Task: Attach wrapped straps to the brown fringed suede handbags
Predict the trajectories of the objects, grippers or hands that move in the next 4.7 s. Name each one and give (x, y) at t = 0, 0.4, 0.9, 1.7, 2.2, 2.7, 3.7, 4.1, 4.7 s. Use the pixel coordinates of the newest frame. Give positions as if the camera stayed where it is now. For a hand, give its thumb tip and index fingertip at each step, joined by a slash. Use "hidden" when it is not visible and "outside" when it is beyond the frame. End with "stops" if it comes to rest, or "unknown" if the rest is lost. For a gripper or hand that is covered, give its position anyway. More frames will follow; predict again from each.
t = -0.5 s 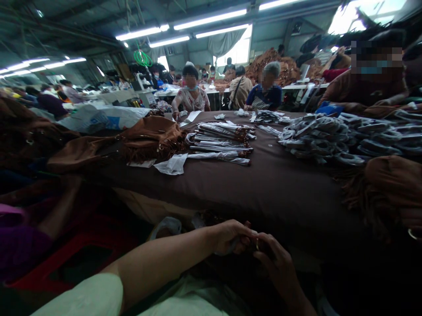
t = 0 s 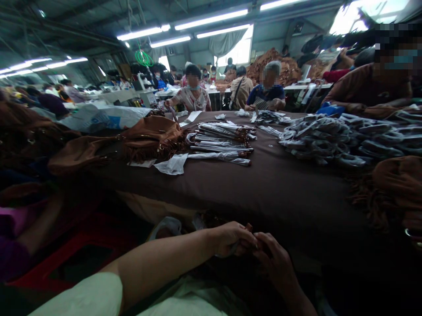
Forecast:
brown fringed suede handbag: (239, 276) (240, 277) (240, 275) (244, 272) (239, 267) (237, 266) stops
white-wrapped brown strap: (232, 248) (234, 249) (236, 249) (245, 243) (228, 235) (223, 231) (226, 236) (226, 233) (227, 230)
left hand: (258, 244)/(253, 244) (252, 239)/(253, 243) (259, 246)/(253, 245) (266, 233)/(259, 235) (266, 242)/(253, 237) (259, 211)/(256, 237) (268, 235)/(258, 239) (265, 233)/(257, 232) (265, 237)/(250, 233)
right hand: (256, 248)/(254, 238) (257, 246)/(253, 238) (258, 251)/(253, 238) (259, 242)/(262, 228) (259, 246)/(259, 236) (260, 244)/(259, 236) (262, 246)/(261, 238) (262, 246)/(261, 238) (258, 248)/(257, 241)

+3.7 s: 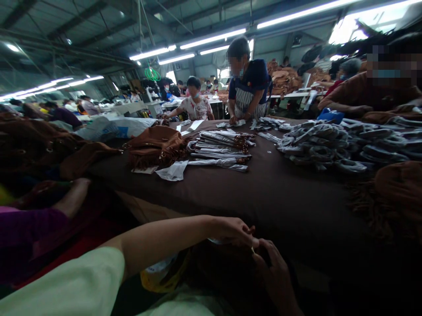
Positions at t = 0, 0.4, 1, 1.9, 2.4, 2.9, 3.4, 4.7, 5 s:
brown fringed suede handbag: (231, 272) (231, 270) (230, 272) (228, 273) (228, 281) stops
white-wrapped brown strap: (219, 241) (219, 239) (220, 236) (208, 226) (203, 221) (223, 244) (200, 227) (216, 243) (216, 242)
left hand: (260, 241)/(251, 245) (257, 238)/(250, 239) (257, 243)/(244, 240) (250, 249)/(242, 246) (244, 250)/(240, 250) (248, 251)/(241, 253) (254, 252)/(245, 250) (252, 245)/(245, 246) (251, 248)/(244, 248)
right hand: (256, 253)/(256, 245) (256, 254)/(256, 245) (252, 256)/(251, 248) (249, 261)/(248, 253) (248, 262)/(246, 252) (261, 256)/(260, 248) (253, 257)/(252, 248) (249, 259)/(248, 251) (249, 259)/(248, 252)

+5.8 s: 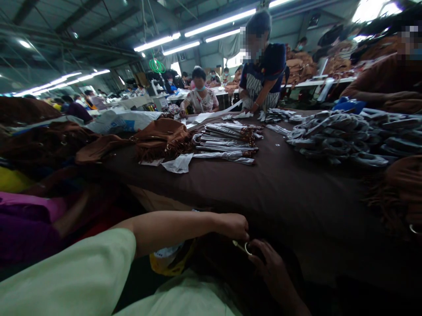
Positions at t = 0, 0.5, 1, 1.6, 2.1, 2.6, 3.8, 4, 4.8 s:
white-wrapped brown strap: (198, 211) (199, 212) (196, 212) (222, 239) (222, 239) (221, 239) (197, 213) (198, 215) (202, 217)
left hand: (248, 241)/(244, 244) (247, 244)/(245, 245) (248, 246)/(246, 245) (257, 237)/(246, 240) (255, 237)/(247, 239) (253, 238)/(245, 240) (255, 251)/(244, 251) (254, 261)/(245, 252) (254, 255)/(244, 243)

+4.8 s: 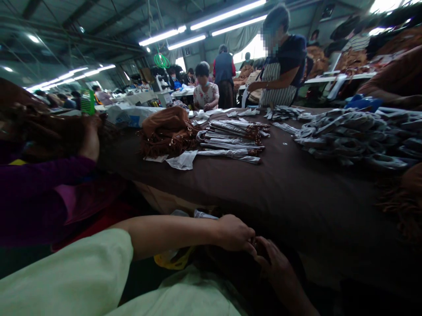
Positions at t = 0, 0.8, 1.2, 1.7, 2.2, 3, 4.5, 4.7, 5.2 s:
brown fringed suede handbag: (240, 276) (239, 273) (240, 277) (240, 274) (245, 278) (252, 288) (251, 276) (248, 273) (242, 268)
white-wrapped brown strap: (206, 215) (205, 214) (206, 221) (228, 242) (232, 249) (215, 224) (205, 223) (230, 240) hidden
left hand: (259, 255)/(248, 242) (253, 251)/(248, 241) (247, 243)/(241, 244) (252, 247)/(249, 250) (259, 249)/(259, 255) (255, 247)/(250, 249) (264, 247)/(257, 249) (262, 242)/(254, 244) (265, 244)/(249, 238)
right hand: (256, 253)/(254, 241) (250, 253)/(247, 252) (249, 243)/(250, 251) (256, 241)/(256, 255) (266, 243)/(264, 257) (259, 236)/(261, 249) (271, 233)/(268, 245) (268, 240)/(265, 233) (254, 239)/(265, 249)

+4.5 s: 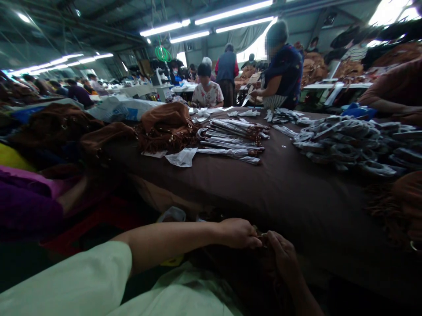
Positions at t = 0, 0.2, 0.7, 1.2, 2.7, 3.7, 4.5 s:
brown fringed suede handbag: (248, 274) (245, 270) (240, 265) (237, 264) (242, 270) (234, 266) (231, 266)
white-wrapped brown strap: (204, 220) (229, 238) hidden hidden (217, 210) hidden hidden
left hand: (262, 246)/(255, 247) (261, 241)/(252, 242) (264, 243)/(249, 237) (265, 247)/(254, 238) (262, 249)/(257, 249) (254, 245)/(244, 243) (247, 249)/(238, 247)
right hand: (269, 233)/(265, 244) (266, 239)/(263, 232) (253, 238)/(263, 248) (253, 243)/(262, 246) (259, 240)/(257, 243) (248, 240)/(258, 248) (245, 241)/(250, 250)

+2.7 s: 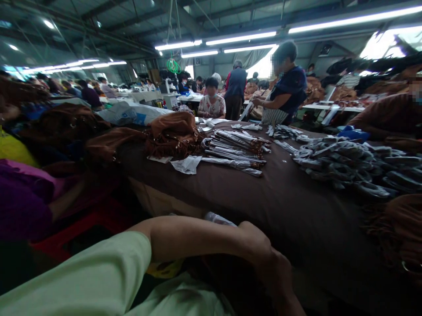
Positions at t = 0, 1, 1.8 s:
brown fringed suede handbag: (243, 283) (235, 277) (233, 278)
left hand: (263, 261)/(258, 261) (256, 256)/(246, 253) (249, 260)/(240, 257)
right hand: (260, 253)/(258, 256) (249, 251)/(259, 261) (246, 253)/(251, 262)

